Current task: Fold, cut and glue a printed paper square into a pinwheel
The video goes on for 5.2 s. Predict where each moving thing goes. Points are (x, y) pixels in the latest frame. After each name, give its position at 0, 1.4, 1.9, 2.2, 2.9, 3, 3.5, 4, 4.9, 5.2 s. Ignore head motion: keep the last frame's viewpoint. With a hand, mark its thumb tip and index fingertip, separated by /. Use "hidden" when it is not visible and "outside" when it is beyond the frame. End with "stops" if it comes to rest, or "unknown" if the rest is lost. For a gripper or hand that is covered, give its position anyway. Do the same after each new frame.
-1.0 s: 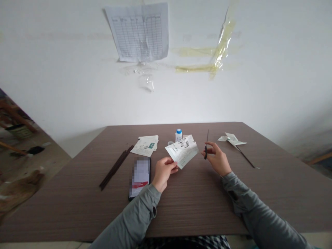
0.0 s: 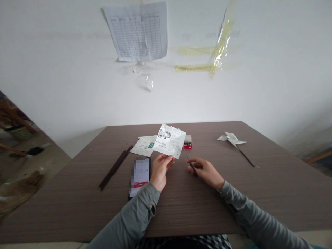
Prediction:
black-handled scissors: (192, 167) (186, 170) stops
right hand: (184, 168)/(186, 165) (180, 176)/(183, 174) (180, 176)/(184, 174) (179, 177)/(183, 174) (180, 177)/(183, 174) stops

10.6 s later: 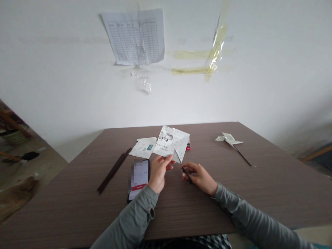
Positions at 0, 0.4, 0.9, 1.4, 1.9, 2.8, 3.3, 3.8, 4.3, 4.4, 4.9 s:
black-handled scissors: (183, 167) (183, 167) (183, 168) (183, 168) (183, 167) (183, 167) (183, 167) (183, 168) (182, 168) (184, 169) (201, 149)

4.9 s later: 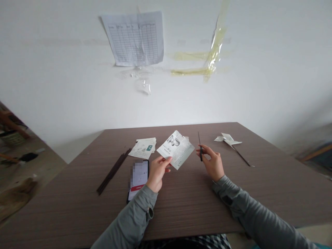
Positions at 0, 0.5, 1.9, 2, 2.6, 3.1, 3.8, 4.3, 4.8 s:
printed paper square: (176, 149) (181, 154) (179, 149) (179, 148) (180, 150) (177, 147) (165, 142) stops
black-handled scissors: (200, 149) (199, 151) (193, 157) (192, 157) (195, 155) (195, 155) (185, 170) stops
left hand: (175, 157)/(171, 157) (178, 160)/(175, 160) (182, 160)/(176, 162) (181, 160)/(176, 161) (181, 162)/(177, 160) (178, 161)/(174, 160) (171, 153)/(165, 156) (170, 152)/(162, 156) (169, 152)/(162, 156)
right hand: (197, 151)/(197, 147) (195, 154)/(196, 150) (187, 160)/(190, 156) (186, 160)/(189, 156) (187, 157)/(192, 154) (188, 157)/(192, 153) (179, 174)/(181, 173) (178, 178)/(179, 175) (178, 178)/(179, 175)

